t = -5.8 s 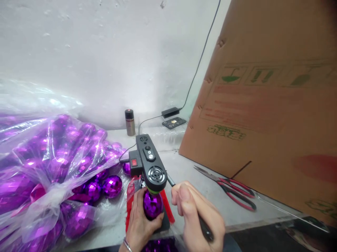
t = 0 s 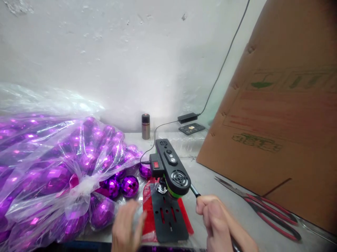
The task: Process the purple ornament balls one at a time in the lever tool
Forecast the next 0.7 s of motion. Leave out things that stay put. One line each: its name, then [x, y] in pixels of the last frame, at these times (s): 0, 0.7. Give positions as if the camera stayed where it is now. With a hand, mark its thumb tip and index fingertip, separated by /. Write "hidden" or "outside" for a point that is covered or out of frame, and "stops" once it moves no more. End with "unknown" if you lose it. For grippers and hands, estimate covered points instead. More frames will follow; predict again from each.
right hand: [210, 200]/[201, 227] [212, 190]/[203, 222]

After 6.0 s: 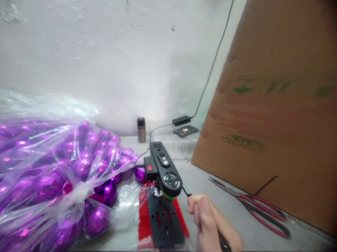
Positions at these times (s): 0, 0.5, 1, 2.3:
purple faceted ornament ball: [141, 174] [141, 174] hidden [144, 191]

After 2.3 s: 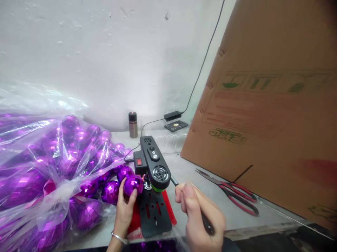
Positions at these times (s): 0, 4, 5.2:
purple faceted ornament ball: [134, 185] [155, 204] hidden
metal press lever with black grip: [192, 205] [187, 212] [189, 206]
left hand: [134, 186]/[126, 178] [158, 211]/[147, 193] [145, 226]/[143, 210]
right hand: [185, 184]/[180, 212] [190, 200]/[181, 228] [187, 189]/[180, 216]

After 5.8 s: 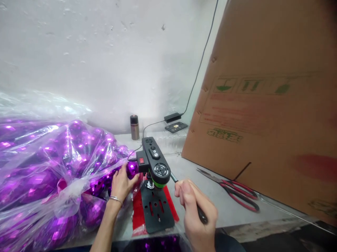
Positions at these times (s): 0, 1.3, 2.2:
purple faceted ornament ball: [131, 169] [152, 200] [157, 199]
left hand: [137, 173]/[129, 164] [153, 208]/[146, 188] [161, 207]/[152, 187]

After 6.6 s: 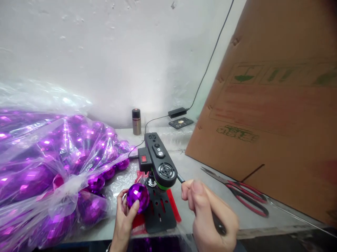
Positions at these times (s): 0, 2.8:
purple faceted ornament ball: [138, 197] [159, 205]
left hand: [136, 197]/[128, 189] [162, 211]/[151, 189]

